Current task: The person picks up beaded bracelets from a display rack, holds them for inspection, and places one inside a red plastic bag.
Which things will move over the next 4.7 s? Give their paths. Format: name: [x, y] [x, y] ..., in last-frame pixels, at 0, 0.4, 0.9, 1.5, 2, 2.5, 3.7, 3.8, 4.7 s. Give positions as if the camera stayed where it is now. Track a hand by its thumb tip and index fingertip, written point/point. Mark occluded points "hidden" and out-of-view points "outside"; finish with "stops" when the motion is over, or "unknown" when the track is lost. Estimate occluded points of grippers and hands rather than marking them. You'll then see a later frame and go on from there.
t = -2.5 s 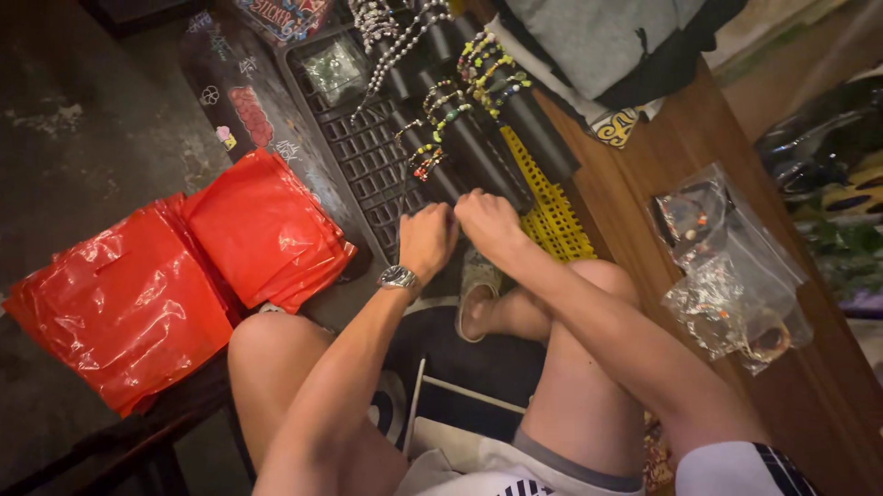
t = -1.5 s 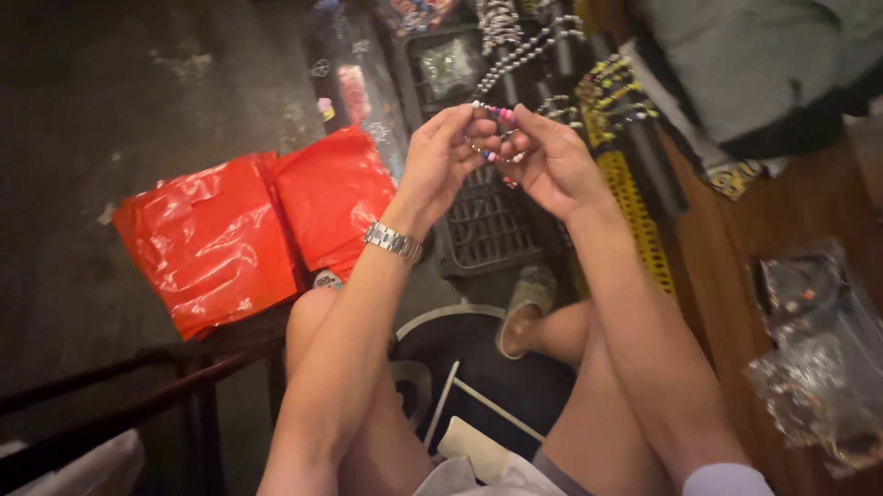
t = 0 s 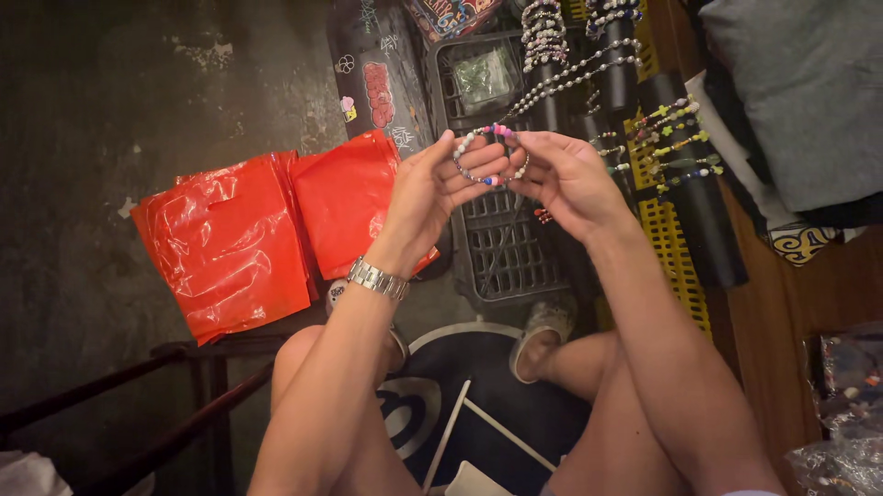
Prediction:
pink, white and blue beaded bracelet: [491, 156] [498, 157] [501, 160] [504, 164] [502, 163] [496, 163] [503, 170] stops
left hand: [451, 131]/[485, 141] [456, 134]/[493, 143] [482, 143]/[488, 129] [491, 145]/[494, 139] [483, 139]/[488, 138] [476, 135]/[485, 129] [491, 149]/[494, 140] [493, 150]/[495, 140] [478, 144]/[485, 143]

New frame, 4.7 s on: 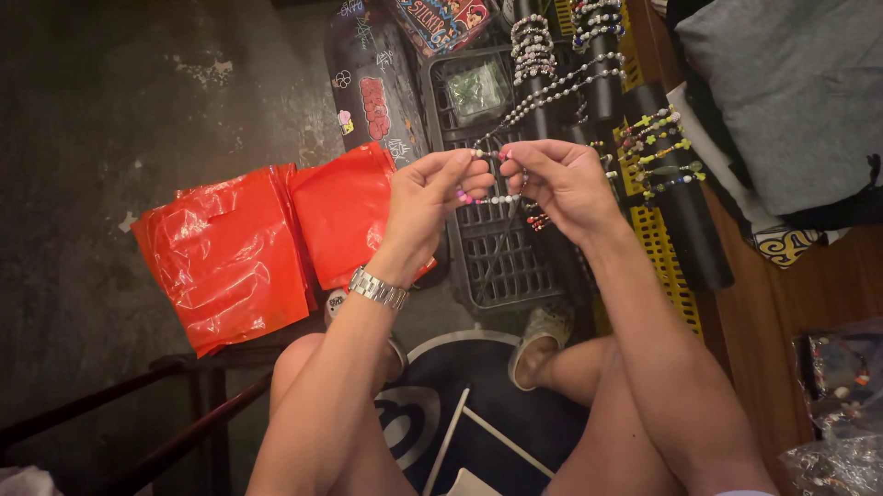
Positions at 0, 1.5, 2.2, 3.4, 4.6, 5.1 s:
left hand: [468, 154]/[475, 153] [464, 154]/[466, 147] [453, 149]/[456, 143] [492, 166]/[492, 155] [468, 155]/[477, 145] [492, 164]/[498, 154]
right hand: [515, 149]/[506, 147] [497, 170]/[496, 156] [503, 161]/[498, 151] [500, 166]/[500, 157] [521, 152]/[515, 143] [517, 151]/[511, 144]

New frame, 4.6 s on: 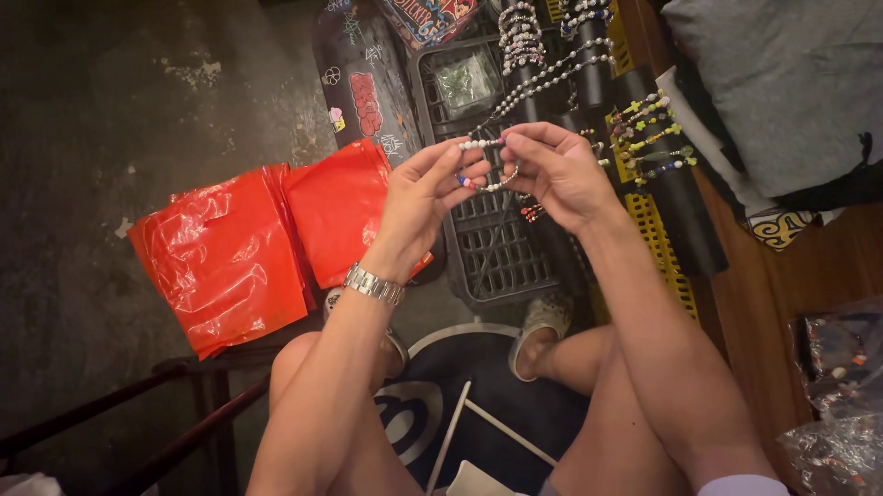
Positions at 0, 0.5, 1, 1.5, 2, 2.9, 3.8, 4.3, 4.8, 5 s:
pink, white and blue beaded bracelet: [487, 164] [491, 172] [490, 174] [486, 169] [492, 180] [488, 168] [479, 159] [479, 159] [490, 159] [468, 174]
left hand: [457, 147]/[467, 137] [481, 156]/[488, 145] [486, 157]/[483, 142] [467, 148]/[469, 139] [489, 161]/[487, 146] [467, 148]/[478, 139] [399, 125]/[461, 133] unknown
right hand: [511, 143]/[505, 134] [508, 142]/[501, 135] [499, 154]/[495, 136] [502, 153]/[501, 137] [500, 158]/[503, 141] [512, 139]/[504, 134] [523, 124]/[498, 127] [526, 122]/[498, 128] [503, 144]/[499, 122] [469, 174]/[472, 146]

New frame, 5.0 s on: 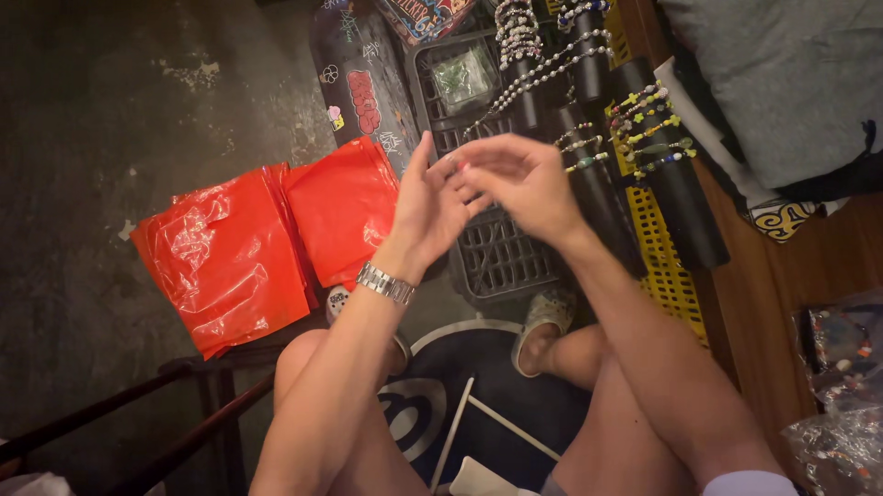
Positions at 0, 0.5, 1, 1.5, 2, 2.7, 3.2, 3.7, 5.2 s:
pink, white and blue beaded bracelet: [465, 171] [451, 176] [463, 167] [473, 157] [474, 157] [470, 156] [498, 160] [488, 165] [442, 157]
left hand: [428, 137]/[477, 147] [394, 122]/[466, 128] [392, 119]/[468, 121] [392, 121]/[468, 125] [389, 121]/[468, 124] [388, 118]/[468, 117] [491, 162]/[483, 149] [475, 146]/[477, 136] [367, 184]/[365, 183]
right hand: [465, 171]/[468, 142] [505, 141]/[509, 136] [484, 167]/[488, 179] [501, 133]/[500, 154] [505, 131]/[502, 155] [503, 133]/[499, 155] [504, 134]/[506, 126] [496, 144]/[496, 138] [457, 139]/[431, 136]

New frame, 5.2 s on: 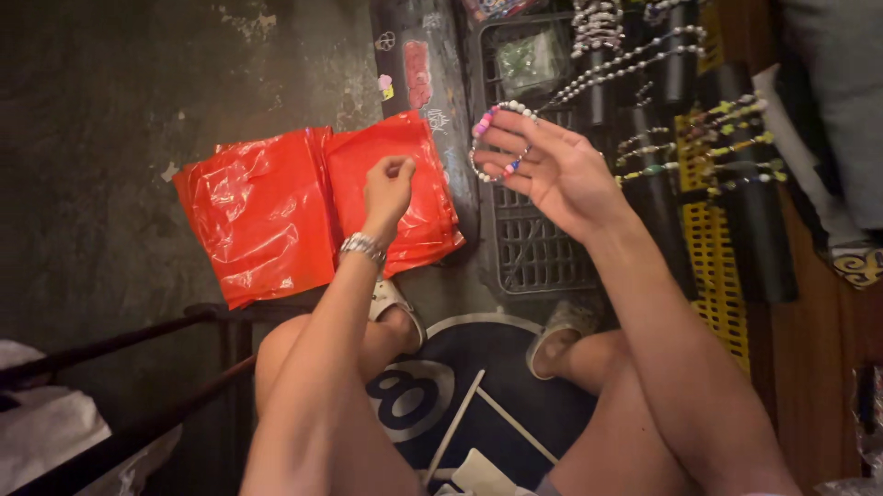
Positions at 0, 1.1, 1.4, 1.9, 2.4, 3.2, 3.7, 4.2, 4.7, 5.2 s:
pink, white and blue beaded bracelet: [502, 142] [470, 151] [489, 142] [536, 137] [552, 152] [495, 182] [454, 203] [463, 252] hidden hidden
red plastic bag: [393, 190] [378, 180] [361, 138] [393, 127] [561, 218] [505, 240] [463, 226] [445, 224] [508, 175] [522, 156]
left hand: [411, 159]/[409, 157] [393, 206]/[392, 199] [343, 175]/[343, 168] [329, 141]/[338, 130] [448, 189]/[460, 162] [443, 190]/[461, 163] [347, 149]/[367, 131] [360, 150]/[381, 137] [313, 116]/[398, 105] [413, 120]/[407, 106]
right hand: [523, 125]/[493, 117] [497, 124]/[461, 127] [515, 114]/[479, 117] [569, 111]/[532, 109] [596, 128]/[553, 124] [539, 156]/[498, 145] [618, 171]/[640, 96] [553, 199]/[555, 177] [633, 98]/[636, 99] [663, 111]/[639, 98]

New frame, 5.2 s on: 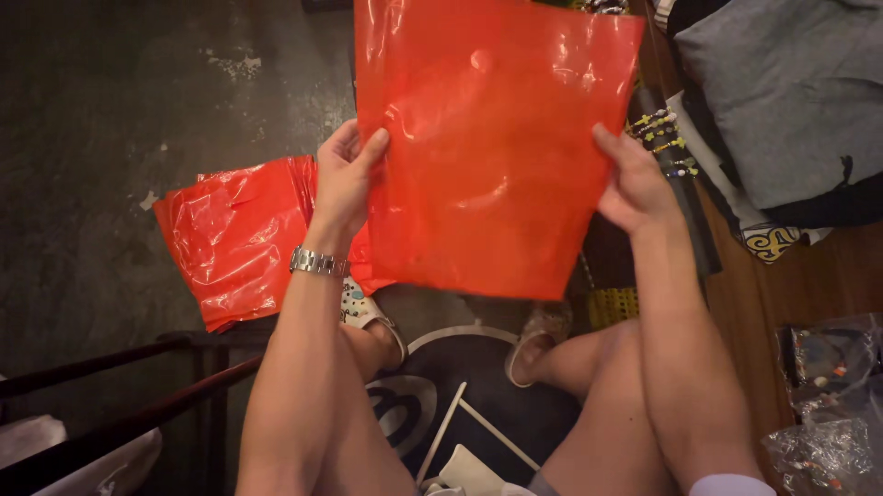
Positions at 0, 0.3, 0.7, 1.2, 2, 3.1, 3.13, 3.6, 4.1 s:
red plastic bag: [488, 146] [494, 149] [496, 149] [487, 134] [424, 146] [263, 226] [262, 225] [242, 220] [242, 220]
left hand: [396, 129]/[390, 119] [387, 131]/[390, 121] [385, 133]/[391, 122] [373, 126]/[378, 114] [335, 136]/[321, 116] [219, 244]/[198, 244] [218, 244]/[198, 243] [234, 175]/[222, 177] [445, 124]/[447, 115]
right hand: [599, 121]/[579, 113] [574, 155]/[572, 134] [582, 150]/[581, 135] [569, 164]/[566, 138] [484, 165]/[483, 139] [303, 222]/[324, 210] [303, 221]/[322, 209] [307, 177]/[323, 163] [475, 130]/[472, 120]

